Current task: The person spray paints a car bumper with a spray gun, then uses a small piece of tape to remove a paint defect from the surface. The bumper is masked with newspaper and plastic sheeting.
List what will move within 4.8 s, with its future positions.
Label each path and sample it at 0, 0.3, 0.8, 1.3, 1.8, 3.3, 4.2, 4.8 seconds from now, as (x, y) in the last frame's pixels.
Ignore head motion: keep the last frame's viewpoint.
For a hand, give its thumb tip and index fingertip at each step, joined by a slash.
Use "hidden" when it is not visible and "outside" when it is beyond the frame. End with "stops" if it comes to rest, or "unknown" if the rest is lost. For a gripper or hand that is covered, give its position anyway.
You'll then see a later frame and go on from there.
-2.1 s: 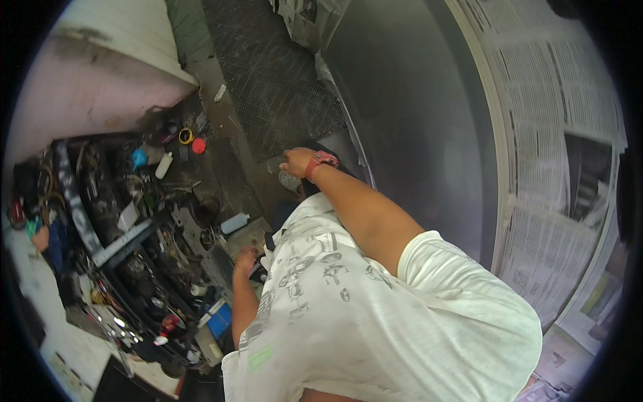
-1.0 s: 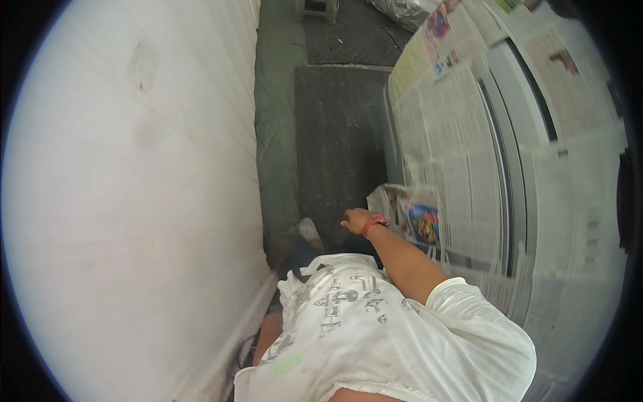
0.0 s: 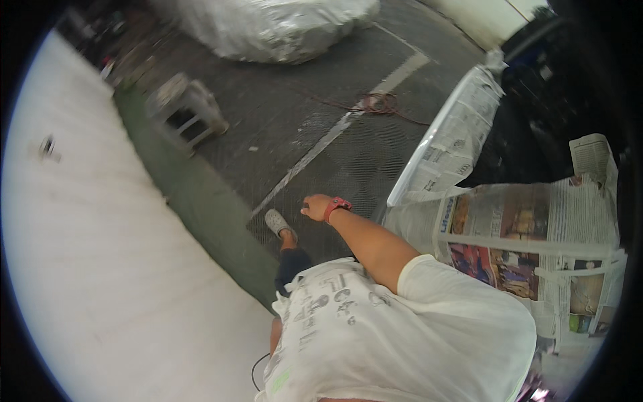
left hand: (282, 321)/(280, 319) (231, 256)/(231, 256) (224, 137)/(223, 141) (277, 65)/(271, 71) (325, 14)/(322, 18) (430, 4)/(427, 5) (467, 18)/(465, 19) (477, 29)/(476, 31)
right hand: (301, 211)/(305, 203) (331, 186)/(340, 187) (333, 143)/(322, 161) (369, 59)/(369, 69) (379, 75)/(375, 85) (459, 35)/(458, 41) (460, 28)/(455, 31) (475, 44)/(470, 46)

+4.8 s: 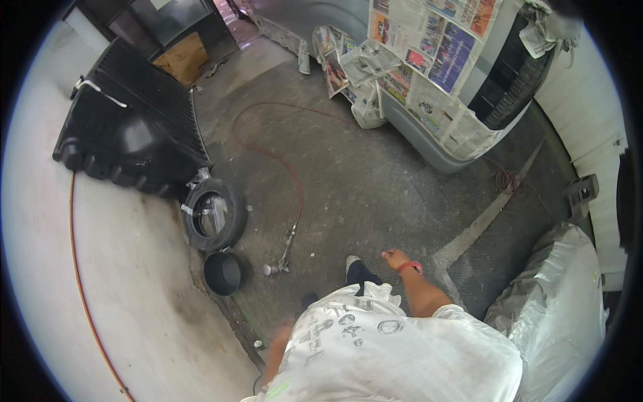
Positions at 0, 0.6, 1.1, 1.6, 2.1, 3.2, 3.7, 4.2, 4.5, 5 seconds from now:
left hand: (291, 321)/(289, 319) (287, 296)/(283, 295) (289, 308)/(286, 309) (293, 307)/(292, 307) (263, 305)/(263, 303) (260, 294)/(259, 292) (269, 298)/(269, 297) (262, 303)/(261, 301) (259, 303)/(259, 301) (255, 304)/(255, 303)
right hand: (381, 253)/(386, 252) (397, 255)/(401, 257) (391, 247)/(393, 248) (387, 253)/(393, 252) (359, 294)/(367, 291) (359, 286)/(367, 286) (359, 291)/(367, 289) (354, 291)/(362, 290) (350, 291)/(358, 288) (348, 294)/(355, 292)

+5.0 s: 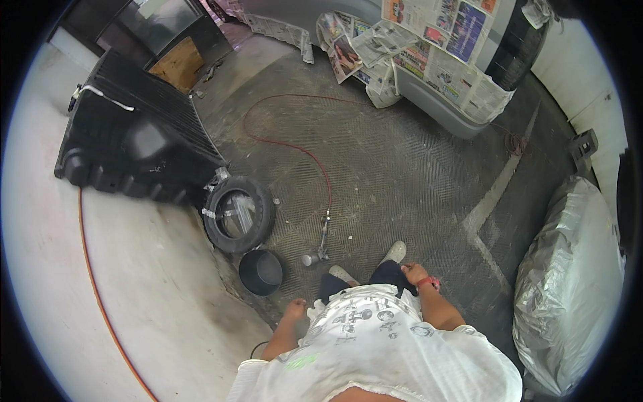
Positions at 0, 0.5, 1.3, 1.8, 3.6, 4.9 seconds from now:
metal spray gun with paint cup: (320, 255) (320, 255) (320, 255) (320, 255) (389, 245) (323, 105)
red air hose: (251, 108) (251, 108) (251, 108) (251, 108) (267, 147) (245, 120)
left hand: (304, 300)/(303, 300) (316, 282)/(310, 280) (352, 283)/(344, 280) (351, 285)/(342, 284) (383, 251)/(377, 241) (326, 123)/(318, 121)
right hand: (401, 267)/(405, 265) (421, 266)/(421, 267) (419, 271)/(419, 275) (418, 268)/(417, 270) (422, 256)/(427, 247) (345, 104)/(322, 85)

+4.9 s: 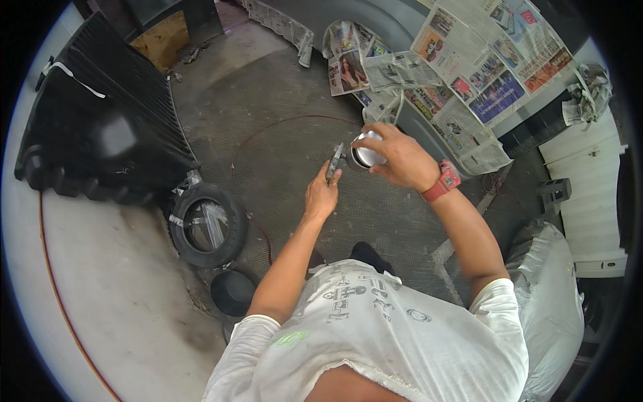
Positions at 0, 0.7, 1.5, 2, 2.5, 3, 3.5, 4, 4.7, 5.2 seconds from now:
metal spray gun with paint cup: (347, 158) (294, 100) (269, 41) (234, 23) (187, 27) (198, 17) (207, 2) (217, 2) outside outside
red air hose: (241, 147) (233, 152) hidden hidden (209, 101) (207, 74) (227, 54) (290, 60) (205, 54) (234, 38)
left hand: (340, 171)/(326, 162) (289, 120)/(281, 118) (267, 53)/(259, 56) (231, 34)/(227, 40) (190, 21)/(192, 28) (200, 8)/(198, 14) outside/(214, 0) outside/(219, 1) outside/(206, 3) outside
right hand: (377, 171)/(359, 143) (316, 105)/(297, 80) (285, 32)/(272, 22) (237, 17)/(230, 4) (244, 30)/(255, 22) (242, 25)/(248, 21) (253, 25)/(261, 24) (242, 17)/(250, 16) outside/(207, 0) outside

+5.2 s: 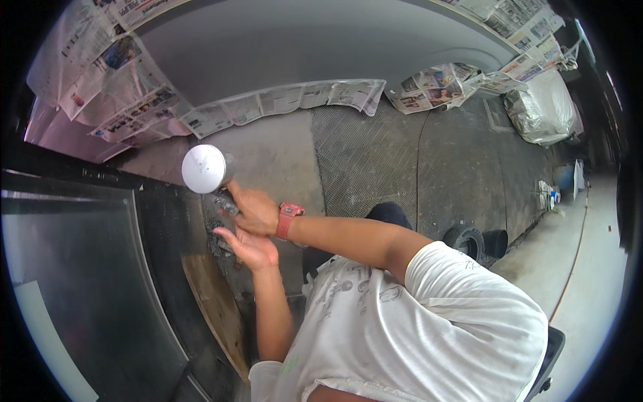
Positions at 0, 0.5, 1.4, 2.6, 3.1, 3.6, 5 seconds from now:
metal spray gun with paint cup: (218, 191) (182, 158) (239, 184) (318, 164) (323, 157) (314, 154) (205, 123)
red air hose: (419, 166) (424, 163) (426, 169) hidden (456, 133) (449, 133) (244, 170)
left hand: (211, 231)/(226, 203) (235, 209)/(239, 193) (295, 222)/(290, 208) (353, 197)/(346, 191) (360, 182)/(357, 177) (351, 179)/(350, 173) (284, 259)/(289, 268)
right hand: (221, 211)/(224, 187) (179, 178)/(179, 159) (237, 198)/(237, 188) (326, 176)/(309, 178) (329, 161)/(316, 166) (318, 158)/(314, 169) (202, 127)/(202, 122)

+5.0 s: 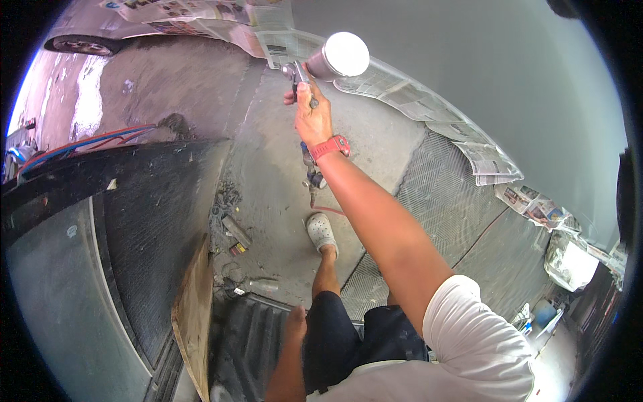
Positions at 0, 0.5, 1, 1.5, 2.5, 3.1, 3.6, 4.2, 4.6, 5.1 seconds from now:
metal spray gun with paint cup: (309, 75) (436, 136) (502, 196) (525, 220) (492, 184) (374, 100) (366, 86) (505, 188) (529, 215) (542, 228)
red air hose: (332, 210) (371, 222) (430, 242) (444, 236) (447, 258) (358, 233) (356, 222) (428, 238) (464, 239) (463, 243)
left hand: (302, 304)/(298, 306) (324, 308)/(313, 304) (339, 314)/(321, 301) (343, 311)/(325, 302) (451, 208)/(448, 206) (343, 154)/(351, 151) (347, 148)/(358, 143) (337, 283)/(328, 279) (333, 326)/(314, 325) (351, 325)/(325, 322)
right hand: (301, 82)/(304, 67) (434, 144)/(417, 137) (504, 202)/(488, 194) (528, 225)/(517, 216) (499, 192)/(482, 182) (373, 107)/(374, 92) (366, 95)/(366, 80) (504, 196)/(487, 193) (528, 220)/(515, 216) (544, 230)/(532, 225)

